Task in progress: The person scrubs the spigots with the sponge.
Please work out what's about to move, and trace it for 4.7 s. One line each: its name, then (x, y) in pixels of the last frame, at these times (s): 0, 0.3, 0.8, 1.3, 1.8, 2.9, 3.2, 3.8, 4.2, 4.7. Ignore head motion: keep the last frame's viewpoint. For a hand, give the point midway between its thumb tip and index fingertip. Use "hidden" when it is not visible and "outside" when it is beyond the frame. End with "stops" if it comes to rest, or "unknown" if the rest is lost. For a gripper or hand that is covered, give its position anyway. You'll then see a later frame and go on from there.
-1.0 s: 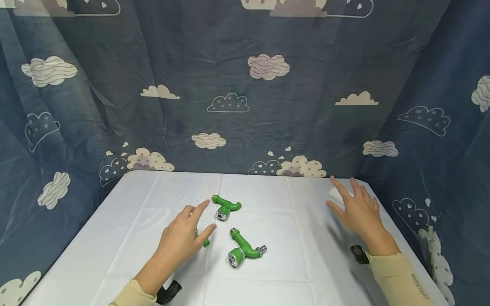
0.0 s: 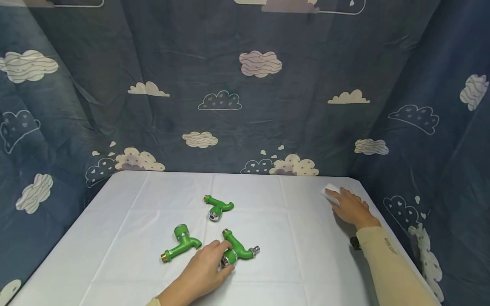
green spigot with chrome nozzle: (238, 249) (238, 249) (238, 248) (239, 232) (250, 226) (254, 232) (254, 230) (253, 229) (251, 225) (245, 217)
white sponge: (331, 192) (329, 191) (330, 190) (318, 189) (281, 213) (271, 217) (274, 216) (272, 211) (266, 210) (280, 203)
left hand: (242, 258) (242, 256) (243, 255) (241, 235) (251, 227) (254, 229) (253, 228) (249, 226) (248, 219) (238, 215)
right hand: (337, 199) (336, 199) (334, 196) (319, 188) (285, 218) (271, 222) (272, 222) (272, 217) (266, 217) (279, 205)

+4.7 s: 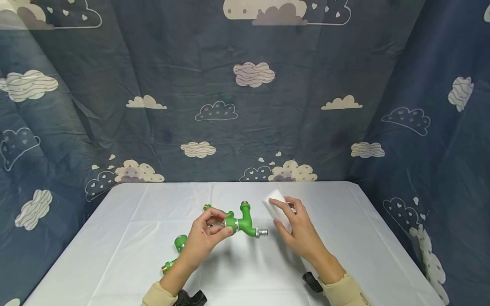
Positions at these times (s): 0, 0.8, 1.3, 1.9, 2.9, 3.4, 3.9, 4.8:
white sponge: (277, 208) (270, 216) (258, 225) (267, 220) (267, 226) (274, 230) (274, 228) (256, 234)
left hand: (237, 222) (242, 222) (246, 223) (243, 222) (247, 226) (245, 227) (246, 226) (247, 220)
right hand: (278, 211) (271, 223) (259, 231) (268, 225) (270, 228) (279, 225) (283, 223) (263, 238)

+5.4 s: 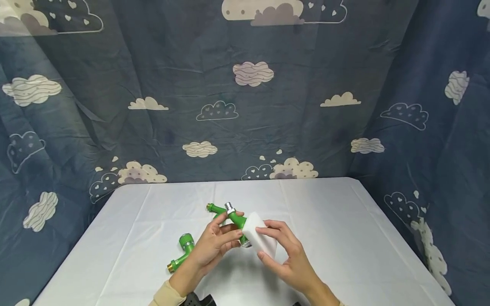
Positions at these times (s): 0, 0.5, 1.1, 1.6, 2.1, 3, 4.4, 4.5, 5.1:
green spigot with chrome nozzle: (239, 222) (243, 230) (242, 229) (242, 222) (239, 220) (239, 234) (238, 241) (238, 242) (245, 233)
white sponge: (260, 235) (265, 232) (262, 230) (272, 221) (279, 219) (260, 232) (265, 228) (259, 233) (267, 228)
left hand: (251, 221) (251, 229) (251, 230) (246, 224) (241, 221) (241, 224) (245, 222) (246, 222) (257, 227)
right hand: (266, 238) (268, 235) (267, 235) (276, 228) (280, 222) (268, 238) (270, 236) (265, 239) (269, 234)

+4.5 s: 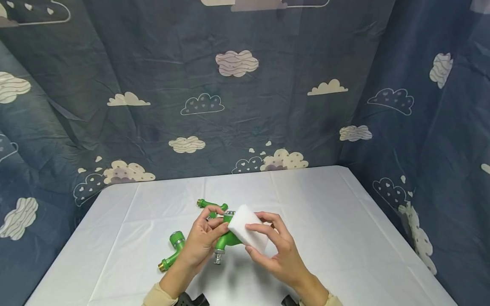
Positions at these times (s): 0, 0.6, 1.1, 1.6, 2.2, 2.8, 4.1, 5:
green spigot with chrome nozzle: (228, 238) (234, 228) (233, 224) (230, 224) (233, 226) (230, 223) (222, 218) (221, 217)
white sponge: (248, 228) (256, 223) (268, 213) (257, 220) (261, 228) (258, 229) (259, 223) (242, 241)
left hand: (235, 217) (246, 222) (241, 221) (238, 222) (236, 221) (234, 217) (227, 213) (226, 215)
right hand: (255, 234) (259, 228) (269, 220) (263, 224) (272, 216) (268, 217) (265, 228) (254, 238)

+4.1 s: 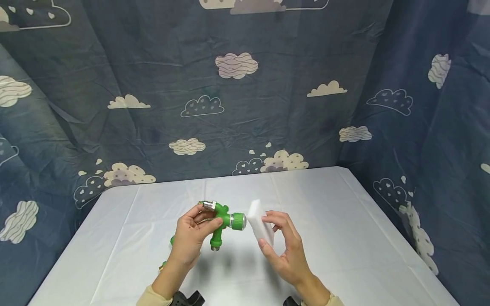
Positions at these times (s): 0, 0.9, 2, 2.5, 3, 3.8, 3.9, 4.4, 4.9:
green spigot with chrome nozzle: (223, 219) (221, 219) (220, 217) (225, 223) (224, 201) (257, 195) (257, 195) (254, 197) (253, 196)
white sponge: (260, 224) (243, 243) (248, 234) (257, 236) (281, 228) (294, 229) (296, 228) (295, 228) (297, 223)
left hand: (228, 214) (227, 216) (222, 215) (227, 220) (227, 195) (259, 188) (259, 189) (255, 189) (254, 180)
right hand: (266, 229) (255, 239) (255, 237) (264, 224) (291, 219) (304, 221) (305, 219) (307, 214) (313, 209)

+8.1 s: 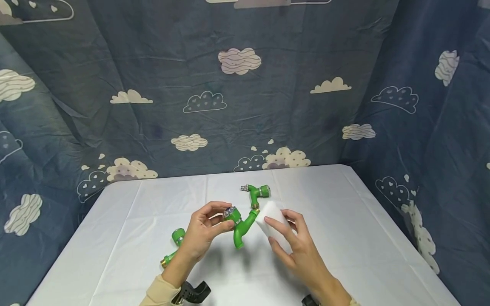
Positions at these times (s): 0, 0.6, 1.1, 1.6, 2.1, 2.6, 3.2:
green spigot with plain spout: (241, 227) (244, 236) (241, 227) (251, 225) (243, 213) (250, 217) (244, 215)
white sponge: (274, 223) (273, 222) (278, 221) (271, 224) (281, 215) (276, 219) (284, 218)
left hand: (240, 214) (242, 224) (233, 215) (243, 218) (238, 221) (250, 223) (246, 219)
right hand: (272, 228) (273, 227) (281, 223) (277, 231) (285, 222) (277, 225) (285, 223)

